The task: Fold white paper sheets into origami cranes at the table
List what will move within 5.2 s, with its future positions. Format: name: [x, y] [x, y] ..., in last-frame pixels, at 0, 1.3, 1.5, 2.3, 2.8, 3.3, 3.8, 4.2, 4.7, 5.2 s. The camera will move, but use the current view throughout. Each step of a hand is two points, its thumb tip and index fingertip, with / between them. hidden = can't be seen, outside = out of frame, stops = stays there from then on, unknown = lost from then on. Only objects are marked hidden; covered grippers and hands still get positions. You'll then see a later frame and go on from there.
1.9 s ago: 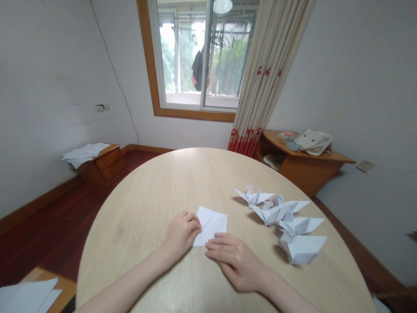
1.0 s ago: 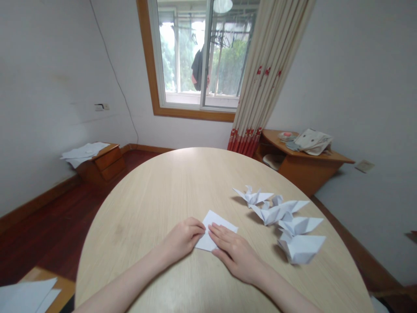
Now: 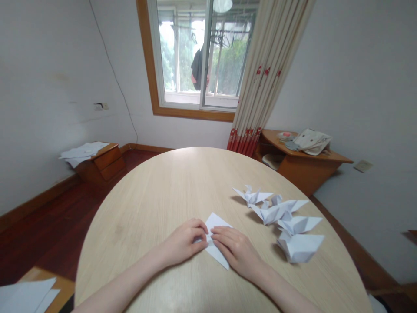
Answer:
white paper sheet being folded: [216, 238] [216, 240] [216, 240] [214, 237] [215, 238] [218, 232] [218, 229] [217, 235] [215, 245] [213, 245]
left hand: [207, 242]/[206, 248] [205, 248]/[210, 245] [205, 246]/[210, 246] [195, 235]/[206, 234] [198, 231]/[204, 233] [198, 226]/[205, 217] [195, 226]/[195, 208] [205, 236]/[216, 222] [203, 227]/[210, 224] [207, 238]/[212, 229]
right hand: [217, 241]/[209, 240] [221, 238]/[213, 239] [220, 238]/[212, 240] [212, 254]/[208, 234] [211, 259]/[207, 232] [228, 241]/[213, 230] [228, 227]/[220, 223] [225, 230]/[218, 225] [225, 231]/[216, 230] [221, 234]/[218, 235]

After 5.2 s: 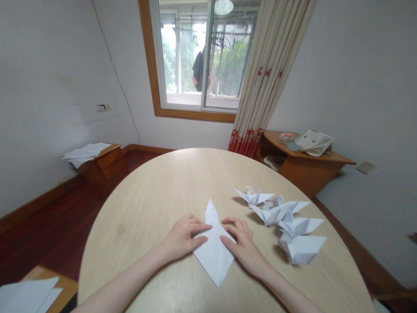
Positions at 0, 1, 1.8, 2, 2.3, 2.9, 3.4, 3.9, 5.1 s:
left hand: [208, 238]/[213, 229] [205, 237]/[214, 238] [209, 286]/[212, 238] [211, 281]/[212, 239] [211, 277]/[213, 238] [210, 248]/[212, 234] [204, 233]/[212, 227] [199, 229]/[205, 223] [201, 241]/[211, 242]
right hand: [222, 235]/[219, 235] [222, 240]/[209, 236] [221, 286]/[210, 233] [222, 286]/[210, 233] [222, 284]/[211, 233] [224, 246]/[211, 236] [225, 236]/[214, 227] [230, 235]/[221, 227] [226, 243]/[214, 245]

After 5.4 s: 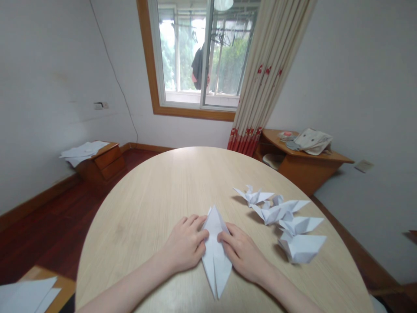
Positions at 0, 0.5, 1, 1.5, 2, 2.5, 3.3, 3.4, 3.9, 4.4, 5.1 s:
white paper sheet being folded: [215, 250] [215, 248] [214, 247] [211, 247] [210, 250] [212, 240] [213, 237] [213, 237] [212, 237] [211, 237] [212, 233]
left hand: [202, 241]/[206, 241] [202, 240]/[202, 240] [201, 238]/[201, 241] [199, 238]/[201, 240] [201, 236]/[208, 239] [204, 246]/[214, 231] [199, 255]/[214, 228] [195, 255]/[213, 229] [186, 256]/[212, 231] [190, 259]/[209, 222] [210, 240]/[214, 223]
right hand: [226, 242]/[218, 245] [228, 242]/[223, 247] [226, 237]/[220, 241] [236, 242]/[218, 238] [231, 255]/[223, 259] [228, 252]/[223, 257] [228, 248]/[223, 252] [228, 247]/[222, 251] [226, 244]/[222, 249] [224, 243]/[222, 248] [218, 241]/[215, 241]

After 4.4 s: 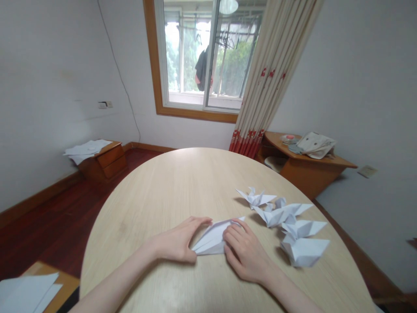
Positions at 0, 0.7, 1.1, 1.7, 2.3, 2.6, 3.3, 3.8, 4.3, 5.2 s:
white paper sheet being folded: [214, 237] [215, 234] [214, 231] [212, 222] [212, 220] [211, 220] [212, 220] [213, 222] [214, 227] [214, 229]
left hand: [193, 258]/[212, 223] [212, 240]/[217, 223] [208, 236]/[214, 220] [202, 225]/[206, 209] [205, 243]/[214, 233] [206, 247]/[214, 233] [207, 247]/[213, 233] [207, 247]/[212, 237] [211, 251]/[213, 252] [209, 239]/[214, 222]
right hand: [227, 244]/[224, 249] [221, 242]/[218, 241] [222, 243]/[213, 237] [220, 247]/[207, 236] [220, 247]/[208, 232] [220, 247]/[210, 232] [231, 239]/[225, 227] [231, 234]/[225, 232] [221, 239]/[215, 216] [219, 241]/[214, 222]

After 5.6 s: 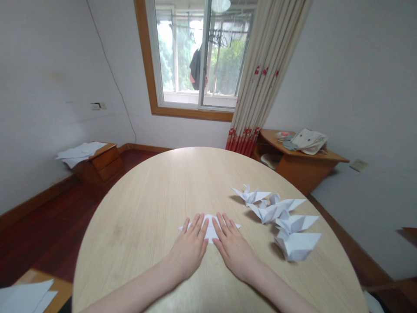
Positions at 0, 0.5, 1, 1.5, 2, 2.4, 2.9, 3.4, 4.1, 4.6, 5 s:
white paper sheet being folded: [210, 228] [210, 228] [211, 231] [211, 231] [210, 230] [210, 229] [210, 230] [210, 230] [210, 228] [209, 229] [208, 236]
left hand: [205, 239]/[210, 221] [208, 244]/[209, 223] [209, 248]/[210, 225] [209, 243]/[210, 227] [206, 238]/[209, 229] [207, 236]/[210, 230] [206, 238]/[212, 230] [201, 235]/[211, 227] [206, 239]/[212, 233] [206, 235]/[209, 230] [207, 235]/[205, 227]
right hand: [213, 239]/[210, 220] [213, 240]/[211, 220] [215, 245]/[210, 224] [215, 241]/[211, 226] [215, 236]/[210, 225] [216, 234]/[210, 225] [217, 237]/[209, 227] [220, 234]/[208, 225] [220, 235]/[209, 225] [217, 239]/[209, 226] [217, 242]/[208, 234]

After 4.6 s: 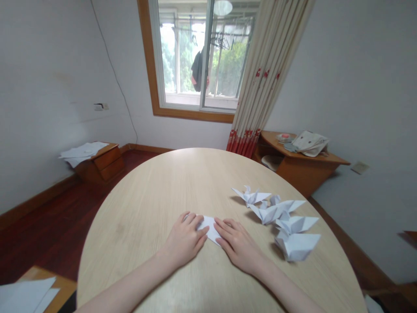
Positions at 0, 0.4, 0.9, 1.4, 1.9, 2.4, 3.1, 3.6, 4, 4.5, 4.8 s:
white paper sheet being folded: [210, 229] [210, 236] [204, 236] [205, 231] [209, 236] [209, 234] stops
left hand: [207, 234]/[210, 230] [208, 234]/[207, 227] [203, 231]/[205, 225] [200, 227]/[199, 229] [205, 233]/[211, 235] [213, 251]/[211, 236] [200, 241]/[212, 237] [209, 240]/[208, 239] [210, 236]/[210, 240] [206, 234]/[210, 233] [207, 235]/[212, 232]
right hand: [219, 238]/[210, 226] [218, 241]/[209, 233] [218, 246]/[207, 242] [217, 252]/[205, 250] [217, 241]/[206, 234] [220, 243]/[206, 230] [218, 243]/[207, 236] [217, 239]/[209, 238] [216, 235]/[212, 240] [218, 234]/[213, 235] [217, 235]/[209, 226]

